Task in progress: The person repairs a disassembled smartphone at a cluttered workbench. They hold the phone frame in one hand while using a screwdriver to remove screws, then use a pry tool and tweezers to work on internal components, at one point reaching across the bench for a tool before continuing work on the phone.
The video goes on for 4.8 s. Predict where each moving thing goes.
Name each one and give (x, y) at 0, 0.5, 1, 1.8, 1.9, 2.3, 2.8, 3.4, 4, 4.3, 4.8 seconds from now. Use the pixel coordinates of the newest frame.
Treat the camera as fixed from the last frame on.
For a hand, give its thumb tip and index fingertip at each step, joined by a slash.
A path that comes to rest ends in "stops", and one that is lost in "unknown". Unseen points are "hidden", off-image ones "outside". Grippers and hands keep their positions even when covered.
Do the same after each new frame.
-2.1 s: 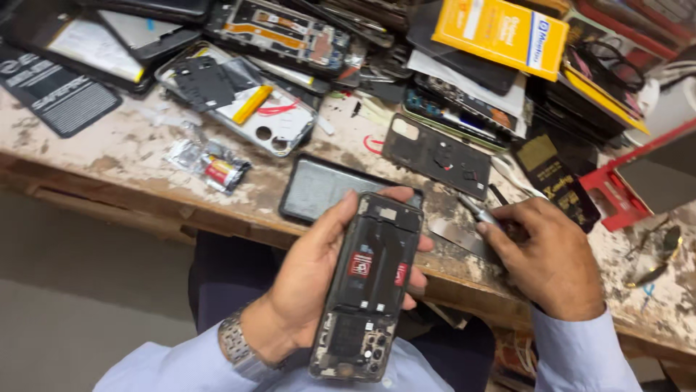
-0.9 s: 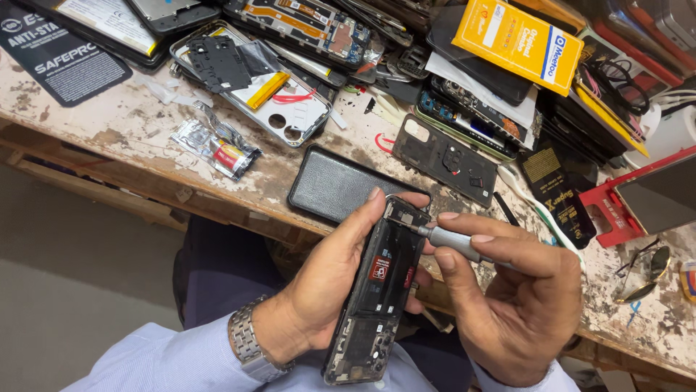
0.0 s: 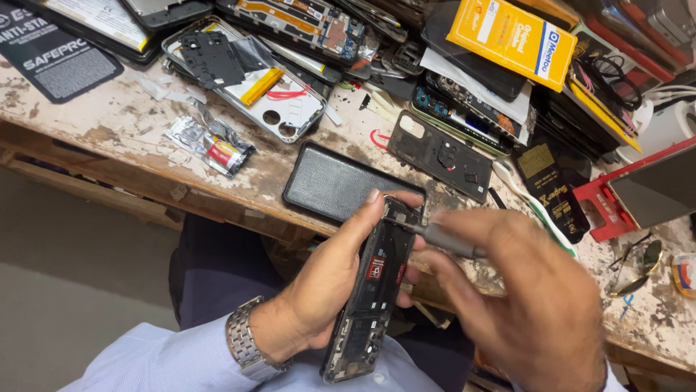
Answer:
opened smartphone frame: (372, 290) (370, 292) (369, 289) (370, 289) (369, 289) (369, 286) (367, 288) (365, 292) (360, 283) stops
silver screwdriver: (448, 241) (452, 242) (448, 240) (461, 239) (451, 234) (446, 231) (445, 231) (445, 229) (446, 226) (441, 225) (429, 217)
small black speaker module: (402, 217) (403, 218) (402, 215) (404, 215) (404, 214) (404, 213) (402, 214) (397, 216) (392, 205) stops
left hand: (369, 194)/(419, 201) (374, 196)/(423, 205) (369, 192)/(417, 201) (370, 192)/(421, 201) (369, 190)/(419, 199) (366, 190)/(422, 199) (365, 190)/(422, 201) (364, 197)/(416, 203) (356, 183)/(411, 192) stops
right hand: (437, 256)/(444, 229) (453, 239)/(470, 213) (441, 252)/(461, 217) (443, 254)/(467, 207) (456, 241)/(465, 211) (447, 247)/(458, 220) (448, 249)/(456, 224) (432, 263)/(436, 232) (432, 249)/(451, 207) (433, 239)/(452, 204) (419, 237)/(440, 206)

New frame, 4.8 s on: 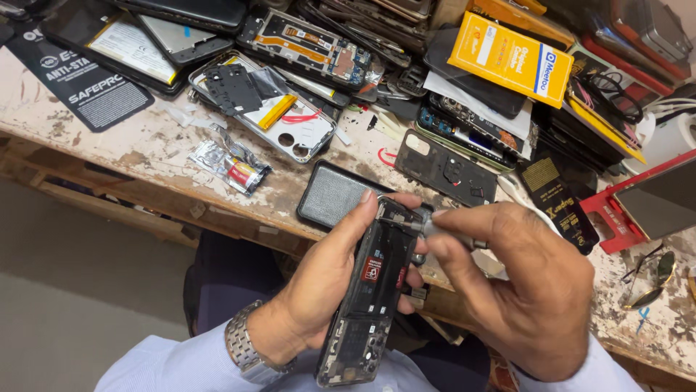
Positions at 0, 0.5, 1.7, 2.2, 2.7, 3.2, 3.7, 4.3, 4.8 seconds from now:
opened smartphone frame: (370, 292) (367, 293) hidden hidden hidden (391, 277) (380, 282) stops
silver screwdriver: (435, 229) (476, 227) hidden hidden hidden hidden (493, 225) stops
blue screwdriver: hidden hidden hidden hidden outside (472, 222) (453, 244) (455, 246) (451, 235)
small black speaker module: (400, 218) (398, 220) hidden hidden hidden (417, 218) (407, 210) (411, 214) (406, 207)
left hand: (363, 195)/(418, 205) (356, 194)/(419, 205) (303, 142)/(350, 143) unknown
right hand: (426, 248)/(445, 218) (474, 243)/(492, 221) (483, 65)/(489, 51) outside outside (491, 238)/(482, 219) (481, 262)/(493, 241) (479, 261)/(485, 237) (463, 252)/(473, 220)

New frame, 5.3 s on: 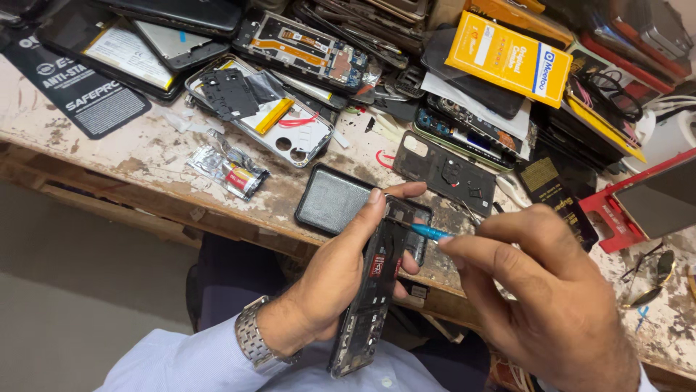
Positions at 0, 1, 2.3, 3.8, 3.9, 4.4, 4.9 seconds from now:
opened smartphone frame: (374, 284) (374, 286) (370, 284) (368, 277) (370, 277) (369, 276) (356, 277)
blue screwdriver: (435, 234) (451, 237) (508, 210) (381, 164) (383, 164) (382, 164) (460, 195)
small black speaker module: (400, 211) (400, 211) (398, 211) hidden hidden hidden (382, 205)
left hand: (373, 194)/(421, 188) (370, 189)/(421, 186) (360, 186)/(421, 186) (348, 178)/(403, 219) (349, 179)/(405, 221) (353, 182)/(405, 221) (346, 190)/(409, 198)
right hand: (457, 260)/(461, 233) (452, 260)/(465, 223) (527, 207)/(534, 201) (385, 216)/(385, 183) (386, 215)/(385, 182) (386, 214)/(385, 181) (441, 204)/(437, 178)

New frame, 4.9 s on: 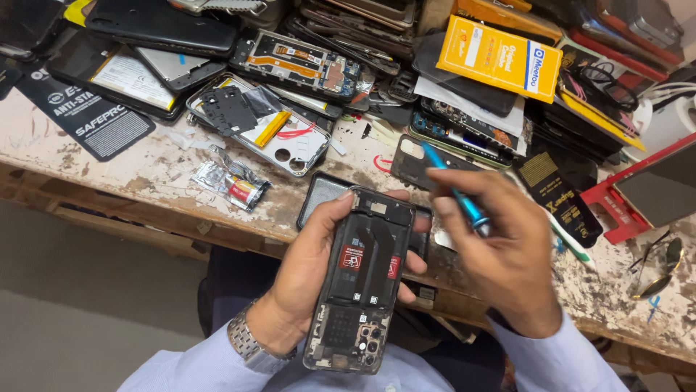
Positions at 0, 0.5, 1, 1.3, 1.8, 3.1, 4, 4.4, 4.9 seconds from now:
opened smartphone frame: (360, 280) (360, 287) (354, 291) (360, 290) (367, 294) (369, 276) (342, 282) (364, 301) (370, 312)
blue screwdriver: (457, 194) (525, 229) (504, 230) (478, 236) (475, 239) hidden (465, 228) stops
small black speaker module: (382, 208) (383, 215) (378, 217) (385, 219) (393, 222) (383, 199) (450, 150) (432, 174) (406, 208)
left hand: (345, 196)/(408, 200) (344, 201)/(412, 200) (338, 202)/(409, 203) (345, 205)/(413, 205) (355, 209)/(417, 212) (350, 188)/(404, 217) (319, 189)/(399, 209) (366, 234)/(407, 225) (390, 271)/(414, 258)
right hand: (438, 203)/(433, 178) (521, 226)/(532, 203) (506, 233)/(524, 229) (481, 244)/(489, 241) (458, 241)/(456, 222) (400, 222)/(397, 188) (465, 157)/(458, 148) (505, 217)/(498, 205) (437, 238)/(432, 217)

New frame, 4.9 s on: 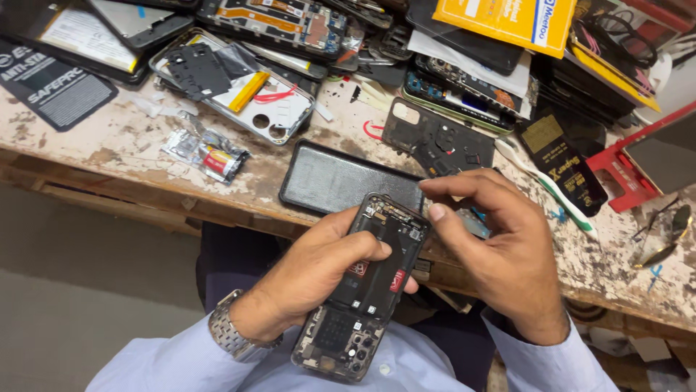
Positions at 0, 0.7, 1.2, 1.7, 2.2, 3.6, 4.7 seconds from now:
small black speaker module: (437, 164) (437, 164) (437, 164) (437, 164) (437, 164) (437, 164) (457, 177)
left hand: (381, 246)/(407, 231) (389, 253)/(409, 248) (398, 257)/(415, 256) (403, 261)/(418, 254) (401, 263)/(419, 257) (402, 263)/(427, 253) (386, 265)/(425, 230)
right hand: (431, 211)/(426, 188) (409, 227)/(405, 203) (400, 226)/(401, 205) (406, 227)/(410, 209) (402, 228)/(406, 212) (412, 230)/(412, 207) (462, 213)/(452, 196)

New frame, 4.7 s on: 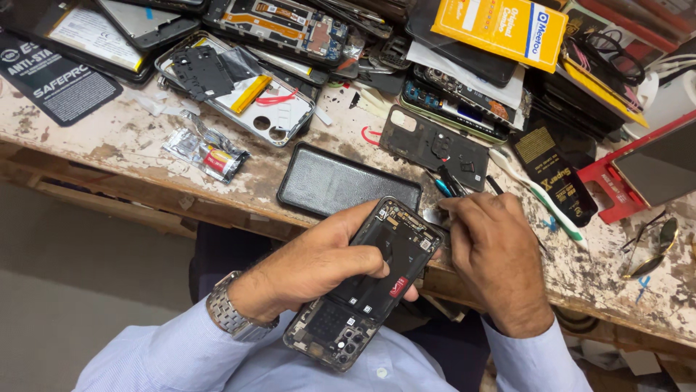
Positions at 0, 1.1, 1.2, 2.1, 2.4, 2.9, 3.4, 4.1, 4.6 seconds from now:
opened smartphone frame: (363, 284) (352, 288) (369, 287) (382, 301) (383, 301) (376, 305) stops
small black speaker module: (451, 183) (442, 202) stops
black tweezers: (497, 187) (512, 217) (514, 212) (532, 237) (532, 249) (484, 212) (533, 226) (505, 206) (580, 216)
left hand: (380, 267)/(420, 235) (365, 265)/(389, 229) (383, 266)/(410, 231) (415, 281)/(443, 256) (414, 281)/(443, 250) (411, 289)/(437, 257) (410, 284)/(442, 254) (411, 286)/(444, 257) (403, 287)/(439, 260)
right hand: (456, 220)/(447, 203) (517, 232)/(533, 224) (526, 232)/(537, 227) (479, 246)/(491, 226) (473, 250)/(488, 231) (468, 224)/(465, 209) (484, 238)/(489, 220) (467, 231)/(465, 214) (546, 236)/(533, 223)

